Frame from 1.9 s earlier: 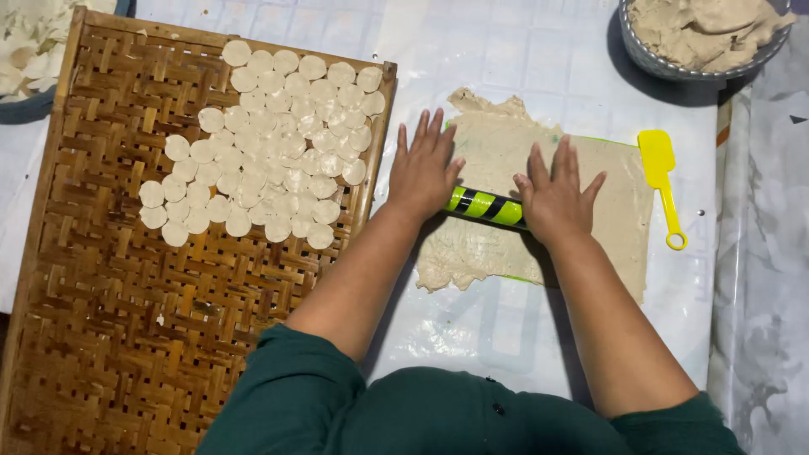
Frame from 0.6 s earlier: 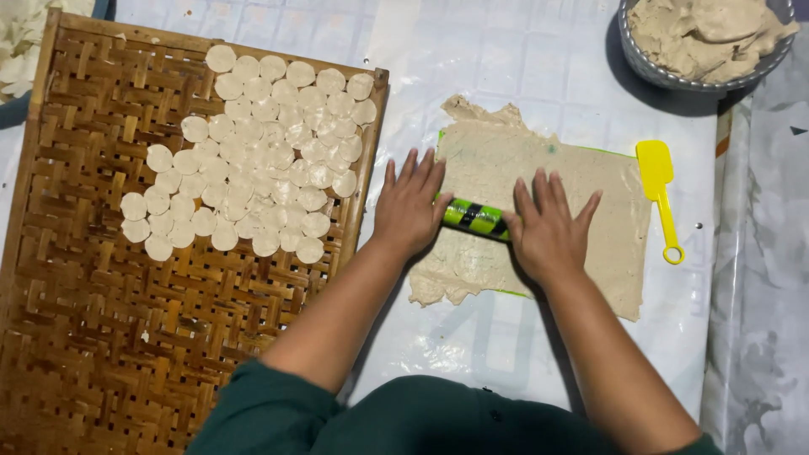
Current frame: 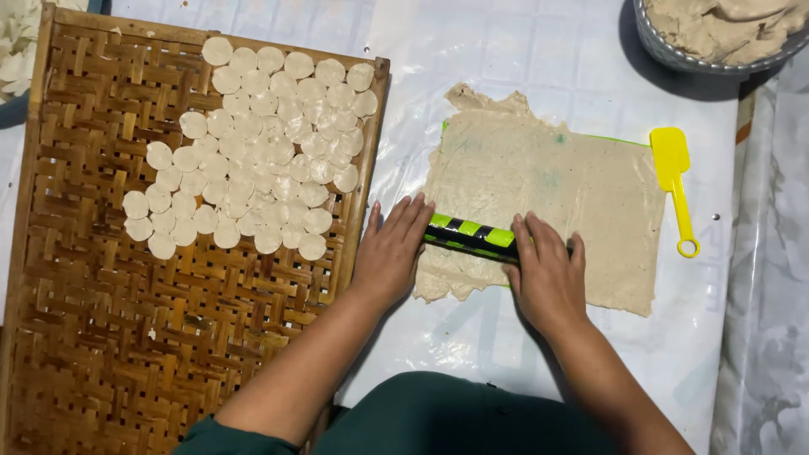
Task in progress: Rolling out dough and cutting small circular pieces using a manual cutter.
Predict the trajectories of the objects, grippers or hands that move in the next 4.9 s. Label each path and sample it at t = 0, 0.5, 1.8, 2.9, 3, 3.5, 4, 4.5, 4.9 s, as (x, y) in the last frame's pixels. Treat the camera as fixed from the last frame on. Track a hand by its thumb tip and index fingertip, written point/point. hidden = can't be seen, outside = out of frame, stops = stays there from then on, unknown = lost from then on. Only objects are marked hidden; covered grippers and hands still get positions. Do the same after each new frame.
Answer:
green and black striped rolling pin: (490, 243) (522, 214) (478, 248) (483, 217) (480, 224) (476, 266) (479, 253) (486, 284) (526, 267)
left hand: (422, 245)/(426, 202) (429, 302)/(427, 283) (434, 203)/(425, 165) (439, 172)/(429, 131) (436, 184)/(430, 144) (426, 267)/(422, 227) (439, 230)/(431, 197) (422, 288)/(437, 257) (471, 274)/(485, 239)
right hand: (507, 270)/(517, 221) (549, 268)/(570, 228) (496, 236)/(509, 196) (505, 179)/(525, 141) (506, 190)/(523, 156) (495, 281)/(520, 238) (503, 248)/(526, 206) (540, 311)/(520, 275) (580, 306)/(570, 264)

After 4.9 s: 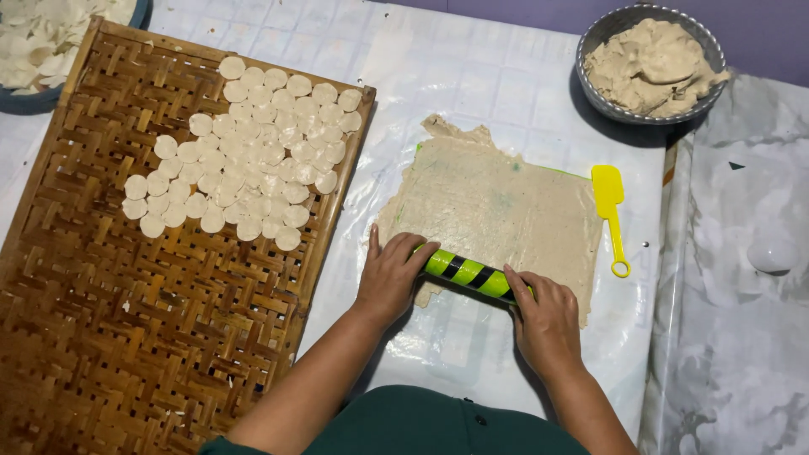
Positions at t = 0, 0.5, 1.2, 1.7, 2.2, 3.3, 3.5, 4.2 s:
green and black striped rolling pin: (473, 274) (484, 245) (467, 239) (467, 239) (467, 239) (484, 238) (486, 212) (514, 156)
yellow plastic spatula: (611, 212) (611, 212) (601, 206) (534, 141) (468, 110) (587, 173) stops
left hand: (422, 274)/(435, 242) (431, 248)/(433, 211) (403, 175)/(407, 151) (422, 125)/(430, 109) (409, 110)/(413, 102) (483, 167)/(486, 148) (467, 174)/(463, 158) (481, 116)/(475, 92)
right hand: (516, 311)/(506, 269) (513, 176)/(514, 172) (601, 216)/(617, 199) (519, 154)/(513, 141) (459, 131)/(458, 123) (491, 258)/(497, 225) (508, 232)/(506, 198) (542, 134)/(559, 119)

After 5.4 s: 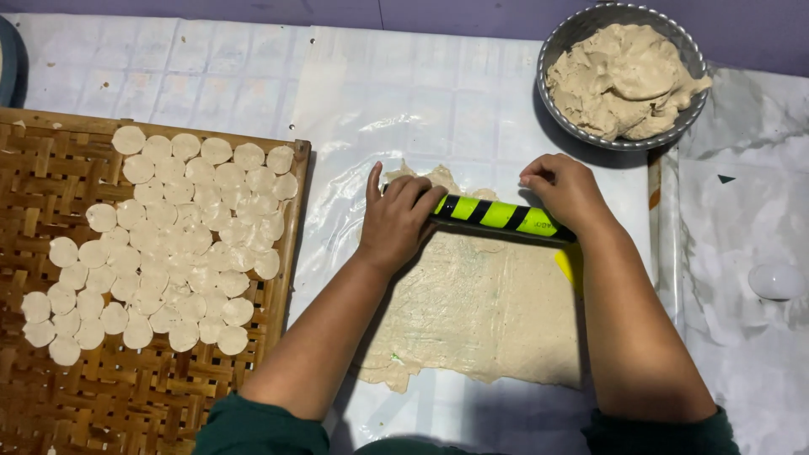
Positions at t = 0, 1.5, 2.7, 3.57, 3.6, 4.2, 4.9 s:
green and black striped rolling pin: (490, 216) (488, 228) (478, 226) (464, 234) (466, 228) (468, 211) (537, 184)
left hand: (442, 219)/(442, 190) (434, 238)/(437, 202) (438, 166)/(417, 125) (428, 207)/(417, 172) (430, 195)/(418, 162) (408, 210)/(400, 178) (325, 283)/(326, 260)
right hand: (527, 180)/(530, 176) (554, 172)/(562, 171) (521, 168)/(549, 140) (486, 214)/(511, 184) (488, 202)/(511, 174) (471, 235)/(503, 189) (566, 227)/(579, 193)

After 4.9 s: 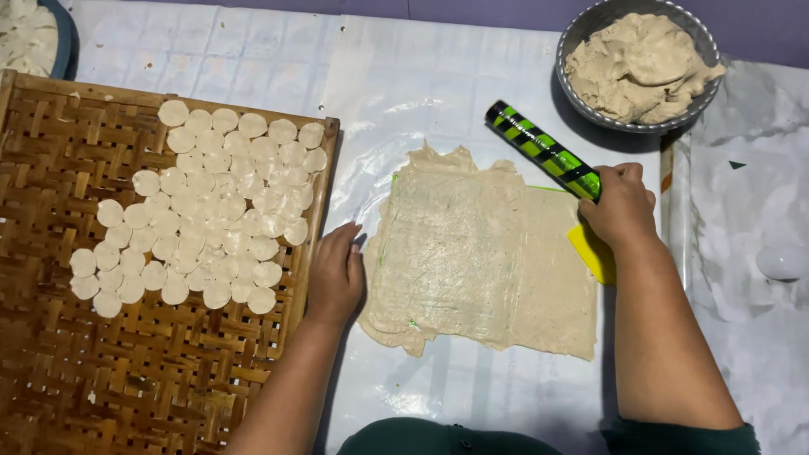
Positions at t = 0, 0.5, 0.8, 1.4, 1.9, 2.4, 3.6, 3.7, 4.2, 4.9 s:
green and black striped rolling pin: (556, 161) (461, 246) (434, 303) (444, 330) (456, 318) (580, 178) stops
small white round cutter: (781, 260) (781, 260) (781, 260) (781, 260) (781, 260) (781, 260) (476, 278) (422, 294) (375, 309) (375, 310)
left hand: (354, 246)/(356, 225) (326, 246)/(331, 225) (401, 227)/(382, 191) (381, 288)/(374, 249) (333, 320)/(328, 284) (361, 332)/(367, 310) (338, 318)/(350, 290) (341, 317)/(354, 292) stops
right hand: (582, 205)/(595, 172) (511, 284)/(512, 244) (452, 284)/(461, 252) (442, 322)/(451, 279) (485, 338)/(474, 290) (588, 208)/(598, 167) (470, 290)/(479, 259) (422, 304)/(424, 272) (374, 327)/(364, 297) (375, 325)/(362, 295)

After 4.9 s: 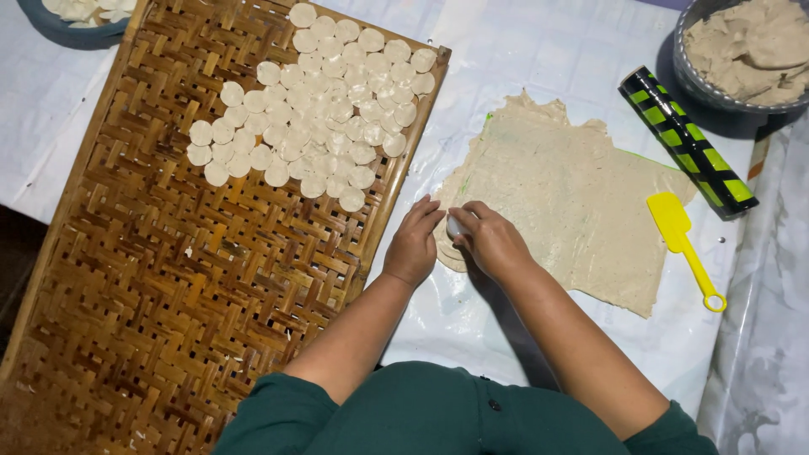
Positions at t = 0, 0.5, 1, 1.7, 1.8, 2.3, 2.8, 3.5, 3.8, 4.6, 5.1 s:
small white round cutter: (458, 226) (506, 215) (495, 234) (495, 234) (493, 231) (538, 245) (527, 249) (527, 244) (577, 242) (559, 257) (560, 254)
right hand: (456, 239)/(450, 209) (503, 225)/(505, 194) (492, 251)/(491, 217) (490, 248)/(489, 218) (490, 249)/(491, 216) (532, 258)/(539, 225) (519, 264)/(523, 231) (521, 257)/(526, 228) (569, 251)/(582, 220) (549, 268)/(559, 240) (547, 270)/(560, 238)

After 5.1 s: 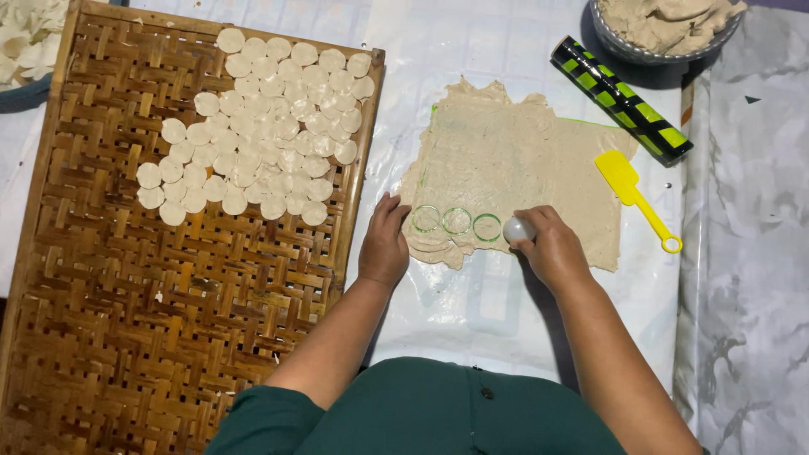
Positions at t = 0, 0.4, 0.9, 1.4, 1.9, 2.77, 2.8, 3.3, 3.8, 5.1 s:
small white round cutter: (518, 230) (558, 235) (548, 238) (548, 236) (570, 230) (582, 242) (581, 242) (595, 235) (463, 194) (433, 191)
right hand: (512, 248)/(518, 216) (554, 247)/(563, 215) (545, 254)/(546, 223) (543, 254)/(547, 222) (563, 246)/(568, 214) (575, 258)/(583, 228) (576, 258)/(583, 228) (589, 246)/(596, 217) (466, 208)/(463, 176) (436, 205)/(428, 179)

